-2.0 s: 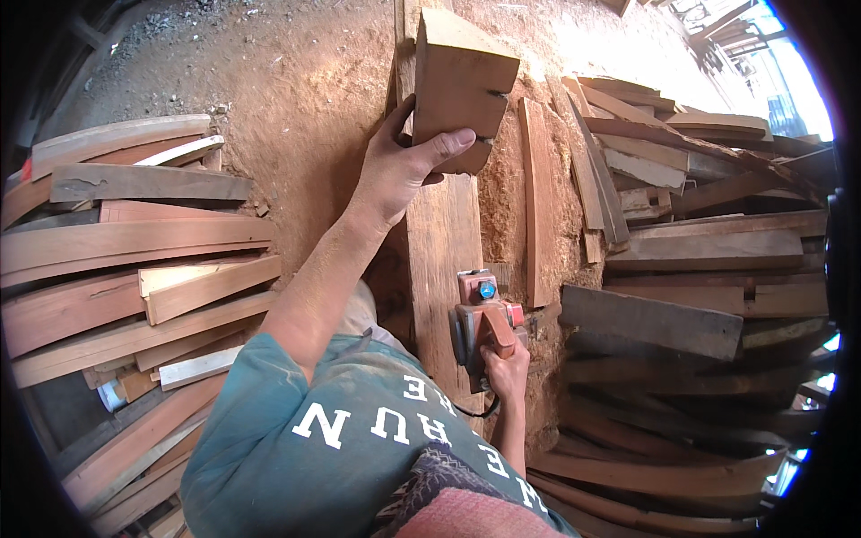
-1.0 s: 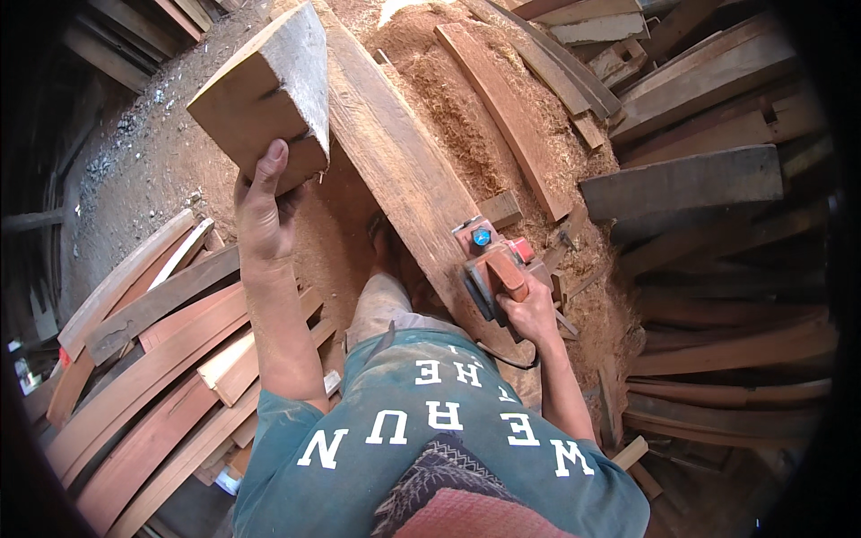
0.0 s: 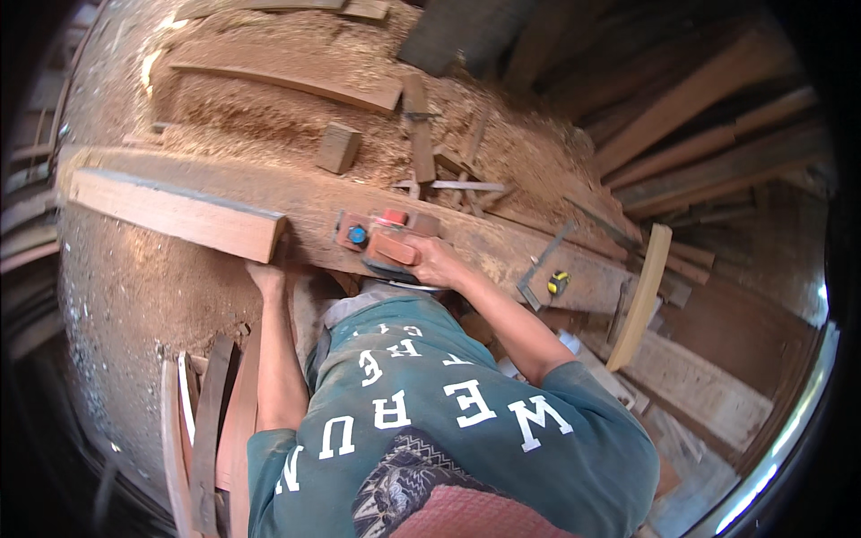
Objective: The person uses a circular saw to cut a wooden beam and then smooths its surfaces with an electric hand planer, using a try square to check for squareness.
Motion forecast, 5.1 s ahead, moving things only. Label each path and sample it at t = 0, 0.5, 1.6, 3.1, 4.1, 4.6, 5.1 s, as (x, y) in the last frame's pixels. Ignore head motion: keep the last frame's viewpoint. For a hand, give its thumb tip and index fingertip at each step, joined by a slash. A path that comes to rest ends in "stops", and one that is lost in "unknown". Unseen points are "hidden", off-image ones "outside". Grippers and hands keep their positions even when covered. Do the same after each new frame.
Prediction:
electric hand planer: (385, 242) (386, 246) (390, 233) (350, 215) (253, 186) (193, 172) (108, 158)
metal try square: (543, 262) (542, 256) (168, 263) (192, 265) (71, 210) (72, 199) (65, 287)
left hand: (282, 233)/(264, 228) (275, 295)/(251, 285) (220, 277)/(212, 269) (261, 252)/(257, 232) (107, 219)/(106, 217) (113, 218)/(111, 215) (109, 294)/(110, 294)
right hand: (403, 265)/(399, 246) (506, 289)/(529, 272) (346, 248)/(338, 221) (324, 262)/(318, 242) (194, 224)/(194, 210) (131, 207)/(133, 193) (46, 193)/(51, 194)

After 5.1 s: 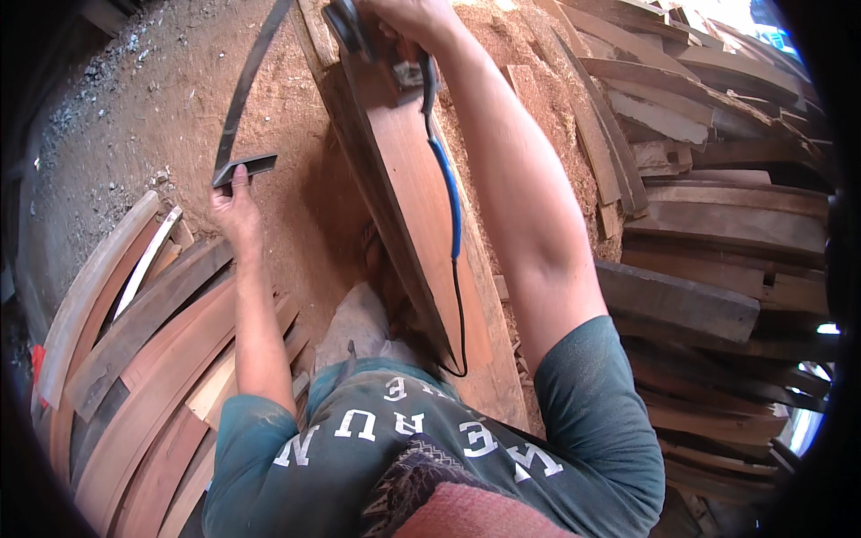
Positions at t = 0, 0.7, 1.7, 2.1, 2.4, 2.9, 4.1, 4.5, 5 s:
electric hand planer: (377, 34) (465, 261) (490, 377) (485, 352) (478, 325) (462, 252) (377, 47) (484, 337) (482, 376)
metal try square: (234, 118) (387, 196) (477, 305) (428, 207) (422, 146) (420, 112) (230, 155) (437, 238) (466, 253)
left hand: (241, 164)/(238, 160) (351, 252)/(345, 247) (445, 332)/(443, 324) (399, 245)/(393, 239) (371, 181)/(368, 172) (356, 140)/(359, 131) (228, 209)/(226, 205) (382, 274)/(378, 270) (407, 274)/(412, 267)
right hand: outside (467, 280)/(467, 266) (490, 404)/(496, 389) (486, 379)/(490, 362) (483, 357)/(486, 338) (471, 288)/(471, 269) (367, 1)/(369, 16) (492, 369)/(497, 349) (485, 404)/(489, 391)

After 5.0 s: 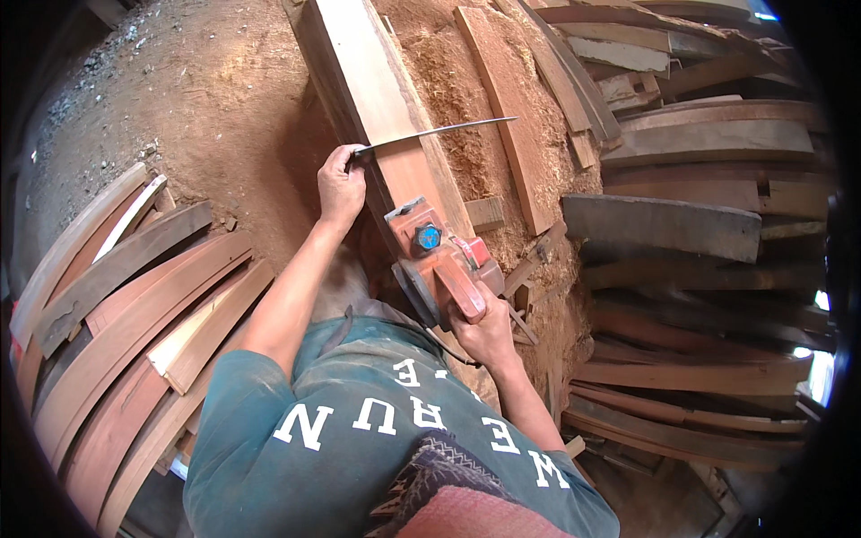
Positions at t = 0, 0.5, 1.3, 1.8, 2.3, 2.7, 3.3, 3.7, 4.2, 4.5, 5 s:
wooden beam: (383, 114) (383, 114) (383, 114) (383, 114) (383, 114) (377, 98) (350, 36) (351, 16) (342, 32) (294, 57) (294, 52)
electric hand planer: (444, 269) (414, 183) (345, 17) outside (490, 170) (545, 301) (513, 289) (506, 292) stops
metal try square: (417, 134) (393, 61) (200, 64) (248, 167) (356, 198) (370, 186) (230, 143) (194, 111) (193, 116) (182, 134) (178, 129)
left hand: (358, 160)/(362, 149) (330, 90)/(336, 79) (203, 99)/(203, 101) (263, 168)/(260, 180) (394, 262)/(370, 218) (433, 240)/(394, 218) (372, 137)/(307, 75) (336, 93)/(275, 49) (329, 96)/(291, 54) (297, 108)/(246, 70) (272, 103)/(229, 57)
right hand: (452, 308)/(455, 289) (423, 218)/(425, 198) (358, 30)/(360, 23) outside (501, 187)/(508, 175) (548, 316)/(556, 298) (515, 308)/(521, 293) (509, 309)/(514, 293) stops

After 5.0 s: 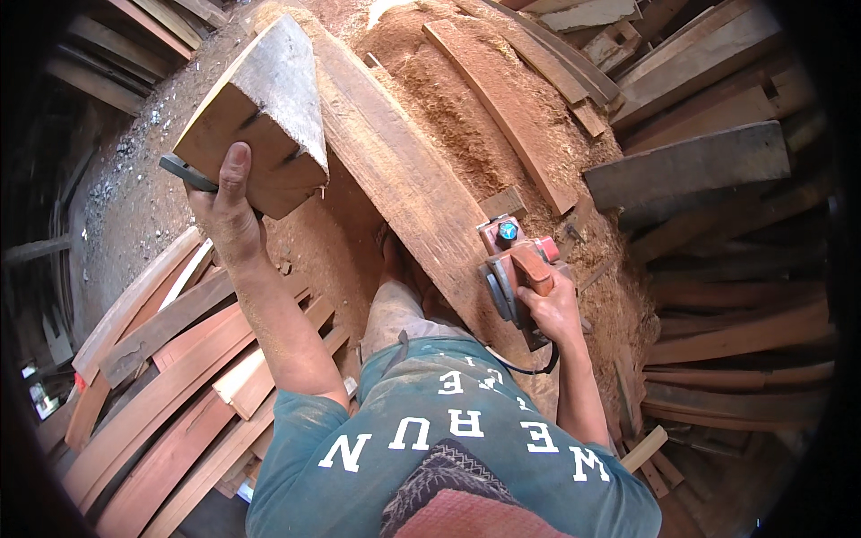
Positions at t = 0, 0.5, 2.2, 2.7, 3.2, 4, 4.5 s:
wooden beam: (266, 108) (341, 138) (307, 71) (307, 71) (307, 71) (360, 129) (306, 103)
electric hand planer: (518, 272) (525, 267) (379, 122) (287, 32) (324, 66) (541, 281) (534, 282)
metal try square: (188, 174) (327, 211) (319, 95) (228, 136) (284, 200) (379, 223) (221, 163)
left hand: (236, 144)/(213, 124) (408, 230)/(350, 199) (297, 139)/(295, 140) (242, 163)/(241, 162) (303, 200)/(295, 201) (436, 237)/(389, 219) (302, 147)/(254, 129)
right hand: (522, 290)/(524, 267) (529, 286)/(532, 265) (390, 139)/(393, 129) outside/(288, 4) (319, 66)/(327, 71) (542, 308)/(549, 291) (539, 307)/(545, 286)

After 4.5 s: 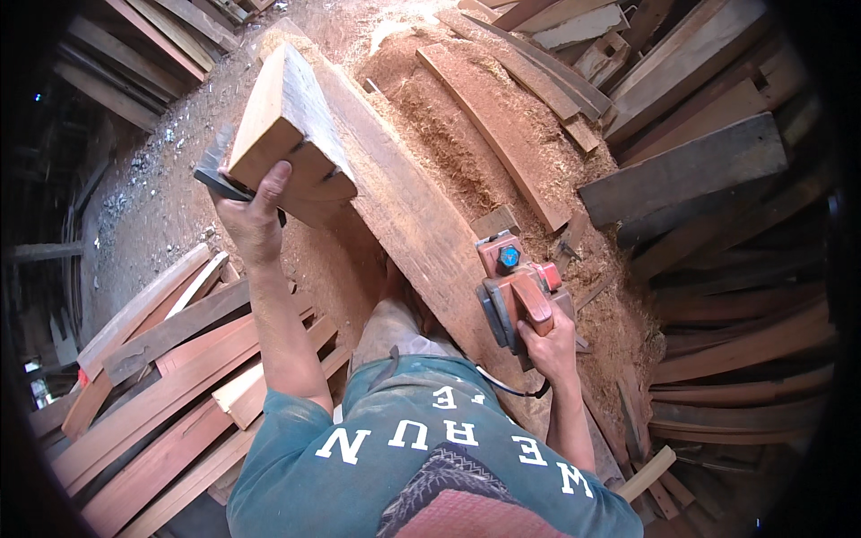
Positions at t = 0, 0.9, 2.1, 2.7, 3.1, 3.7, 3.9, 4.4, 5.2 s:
wooden beam: (289, 124) (281, 125) (278, 129) (260, 134) (345, 165) (377, 164) stops
electric hand planer: (518, 296) (502, 288) (497, 288) (494, 290) (503, 289) (475, 277) (447, 275) (428, 256) (366, 156)
metal try square: (217, 175) (193, 172) (196, 167) (185, 169) (314, 235) (298, 224) (368, 185) (396, 167) (344, 91)
left hand: (284, 163)/(247, 147) (248, 150)/(233, 137) (247, 146)/(225, 145) (229, 150)/(220, 134) (378, 249)/(329, 215) (323, 254)/(317, 242) (341, 221)/(341, 211) (351, 199)/(353, 192) (306, 123)/(309, 116)
right hand: (522, 321)/(529, 300) (507, 315)/(513, 290) (501, 315)/(506, 291) (497, 318)/(503, 292) (504, 318)/(511, 292) (478, 309)/(486, 285) (454, 310)/(457, 285) (436, 290)/(438, 268) (374, 178)/(376, 169)

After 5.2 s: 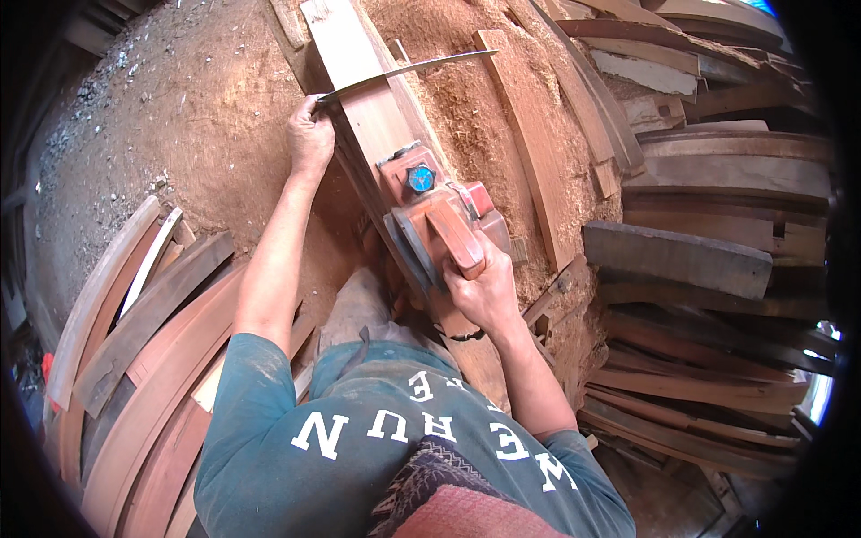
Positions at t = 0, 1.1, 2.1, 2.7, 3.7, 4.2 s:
electric hand planer: (440, 223) (346, 17) (476, 340) (461, 319) (344, 49) (350, 37)
metal try square: (387, 74) (214, 112) (449, 229) (422, 152) (223, 156) (297, 245)
left hand: (325, 108)/(331, 99) (212, 167)/(209, 167) (388, 256)/(393, 248) (360, 186)/(367, 175) (226, 195)/(227, 195) (308, 253)/(304, 261)
right hand: (450, 261)/(453, 248) outside (484, 372)/(487, 352) (469, 352)/(472, 337) (350, 43)/(351, 41) outside/(337, 4)

